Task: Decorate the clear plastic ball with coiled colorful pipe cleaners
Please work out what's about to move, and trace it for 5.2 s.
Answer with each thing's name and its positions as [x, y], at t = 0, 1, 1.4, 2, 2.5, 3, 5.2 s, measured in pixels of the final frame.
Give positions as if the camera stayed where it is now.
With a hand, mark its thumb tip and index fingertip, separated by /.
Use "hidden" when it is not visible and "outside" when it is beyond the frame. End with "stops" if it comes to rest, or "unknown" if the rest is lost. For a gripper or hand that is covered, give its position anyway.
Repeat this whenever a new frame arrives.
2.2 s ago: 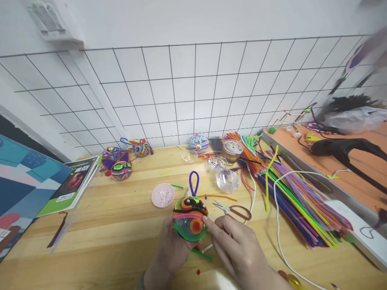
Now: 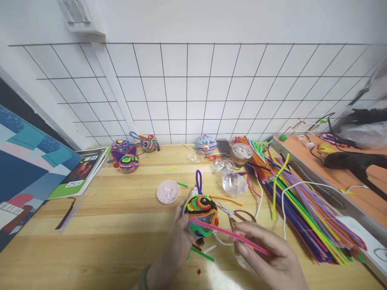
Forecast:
plastic ball decorated with pipe cleaners, with purple loop: [201, 216] [209, 225] [210, 226] [163, 199] [150, 193] [154, 194] [177, 196]
pink pipe cleaner: [230, 234] [240, 261] [242, 262] outside [186, 253] [241, 219] [254, 216]
white hot glue gun: [193, 193] [193, 193] [193, 193] [193, 193] [193, 193] [193, 193] [217, 228]
left hand: [190, 213]/[192, 200] [209, 237]/[208, 207] [210, 236]/[208, 207] [145, 198]/[162, 194] [130, 194]/[149, 186] [139, 192]/[153, 186] [186, 206]/[171, 185]
right hand: [240, 246]/[234, 230] [222, 237]/[213, 234] [222, 240]/[213, 238] [204, 269]/[195, 263] [193, 241]/[192, 249] [244, 229]/[250, 248] [213, 246]/[203, 237]

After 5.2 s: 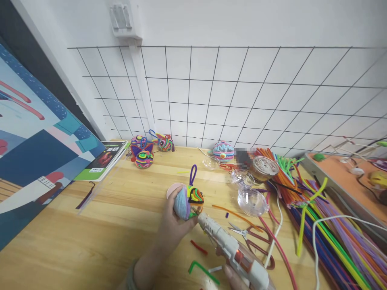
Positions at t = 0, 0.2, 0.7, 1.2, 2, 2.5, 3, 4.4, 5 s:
plastic ball decorated with pipe cleaners, with purple loop: [188, 202] [189, 203] [189, 204] [189, 203] [189, 203] [188, 202] [180, 197] [176, 198] [182, 202]
pink pipe cleaner: [279, 248] [279, 248] [279, 248] [279, 248] [279, 248] [279, 248] [279, 248] [279, 248] [276, 234]
white hot glue gun: [233, 251] [233, 251] [232, 249] [232, 249] [233, 248] [233, 247] [248, 236] [202, 241] [202, 241]
left hand: [197, 215]/[183, 189] [197, 215]/[183, 189] [198, 216]/[184, 189] [198, 215]/[184, 190] [198, 215]/[184, 189] [196, 214]/[183, 189] [187, 204]/[172, 184] [182, 205]/[167, 185] [187, 211]/[172, 187]
right hand: [222, 268]/[212, 254] [219, 269]/[209, 253] [219, 267]/[213, 258] [219, 265]/[212, 255] [221, 263]/[215, 258] [219, 263]/[215, 259] [236, 259]/[232, 240] [214, 210]/[216, 203] [272, 233]/[272, 239]

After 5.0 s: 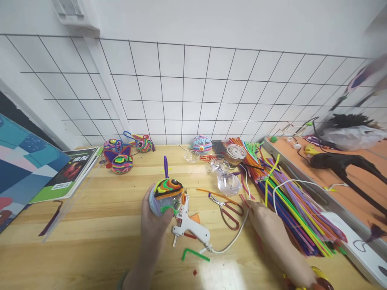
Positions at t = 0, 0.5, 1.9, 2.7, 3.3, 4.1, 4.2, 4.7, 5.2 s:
plastic ball decorated with pipe cleaners, with purple loop: [166, 197] [178, 203] [191, 214] [191, 215] [192, 216] [193, 216] [192, 216] [192, 216] [191, 219]
pink pipe cleaner: [247, 205] [252, 210] [180, 224] [183, 221] [184, 218] hidden hidden hidden hidden
left hand: [172, 204]/[155, 186] [182, 214]/[168, 189] [188, 219]/[185, 198] [188, 220]/[185, 199] [188, 219]/[186, 200] [189, 219]/[187, 201] [189, 219]/[187, 201] [185, 214]/[187, 203] [185, 214]/[186, 205]
right hand: [246, 206]/[247, 211] [248, 202]/[247, 204] [207, 227]/[204, 228] [206, 227]/[203, 230] [206, 229]/[200, 226] [203, 234]/[192, 220] [203, 234]/[191, 219] [203, 235]/[192, 221] [201, 237]/[189, 223]

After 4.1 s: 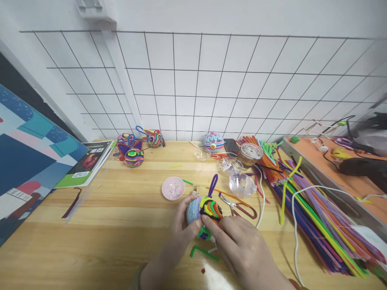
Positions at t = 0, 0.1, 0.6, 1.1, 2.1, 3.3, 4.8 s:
left hand: [200, 218]/[198, 199] [200, 217]/[198, 199] [196, 212]/[198, 201] [197, 212]/[197, 202] [202, 217]/[200, 201] [203, 213]/[201, 201] [196, 209]/[199, 199]
right hand: [215, 235]/[203, 219] [215, 235]/[203, 218] [215, 236]/[203, 220] [214, 237]/[201, 222] [220, 232]/[211, 218] [218, 238]/[207, 224] [229, 239]/[214, 227]

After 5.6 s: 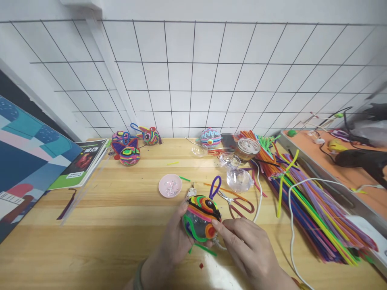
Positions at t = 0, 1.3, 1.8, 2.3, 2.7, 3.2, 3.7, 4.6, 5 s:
pink pipe cleaner: [207, 218] [214, 236] [214, 239] [214, 242] [214, 239] [211, 228] [211, 221] [213, 222] [223, 230]
left hand: [190, 202]/[206, 206] [192, 217]/[198, 202] [193, 220]/[198, 203] [193, 221]/[199, 204] [190, 218]/[199, 204] [190, 210]/[200, 193] [189, 207]/[197, 195] [196, 211]/[197, 197] [198, 213]/[198, 198]
right hand: [229, 235]/[212, 221] [231, 242]/[218, 235] [230, 246]/[218, 238] [230, 247]/[216, 240] [228, 246]/[216, 237] [229, 243]/[217, 227] [232, 239]/[216, 223] [227, 234]/[212, 224] [219, 234]/[206, 225]

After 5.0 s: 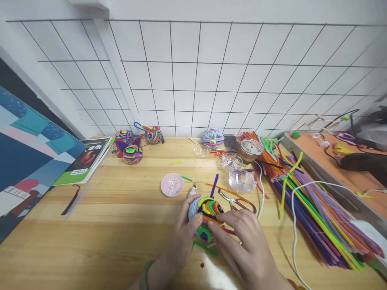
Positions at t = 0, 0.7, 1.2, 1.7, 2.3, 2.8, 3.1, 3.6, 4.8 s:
plastic ball decorated with pipe cleaners, with purple loop: [205, 217] [205, 217] [204, 216] [204, 216] [207, 216] [207, 216] [207, 216] [207, 216] [171, 195]
pink pipe cleaner: [226, 230] [218, 226] [222, 230] [224, 229] [229, 230] [231, 232] [231, 233] [231, 234] [193, 199]
left hand: [201, 212]/[201, 198] [205, 217]/[201, 200] [204, 222]/[197, 201] [204, 223]/[198, 200] [203, 221]/[201, 200] [207, 226]/[202, 199] [207, 226]/[202, 199] [206, 224]/[201, 200] [174, 200]/[159, 182]
right hand: [222, 234]/[209, 225] [222, 232]/[212, 224] [218, 232]/[215, 231] [217, 230]/[216, 231] [219, 225]/[220, 230] [219, 226]/[221, 233] [219, 226]/[220, 233] [218, 227]/[220, 234] [236, 209]/[232, 207]

